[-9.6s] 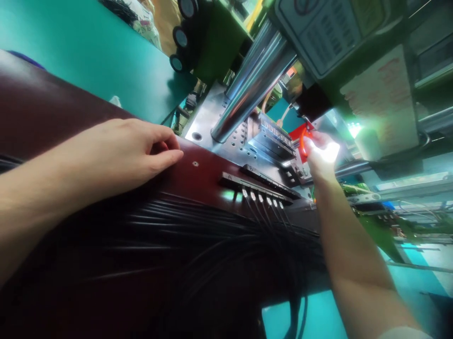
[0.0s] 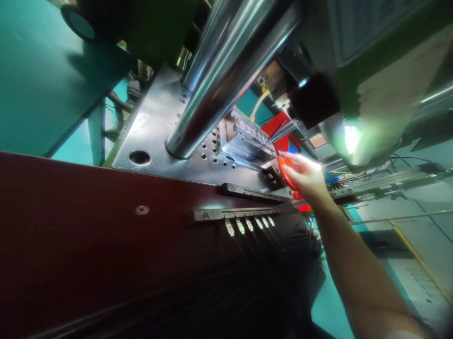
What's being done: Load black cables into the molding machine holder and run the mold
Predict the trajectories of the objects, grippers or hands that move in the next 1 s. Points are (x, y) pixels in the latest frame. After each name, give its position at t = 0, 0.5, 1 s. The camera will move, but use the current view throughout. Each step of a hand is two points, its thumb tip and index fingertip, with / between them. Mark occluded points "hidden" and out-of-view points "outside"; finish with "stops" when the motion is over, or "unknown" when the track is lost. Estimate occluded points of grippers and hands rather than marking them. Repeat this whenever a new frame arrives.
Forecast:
red-handled scissors: (282, 166) (378, 280) (391, 299)
right hand: (281, 166)/(280, 155) (373, 279)/(377, 260) (381, 298)/(393, 284)

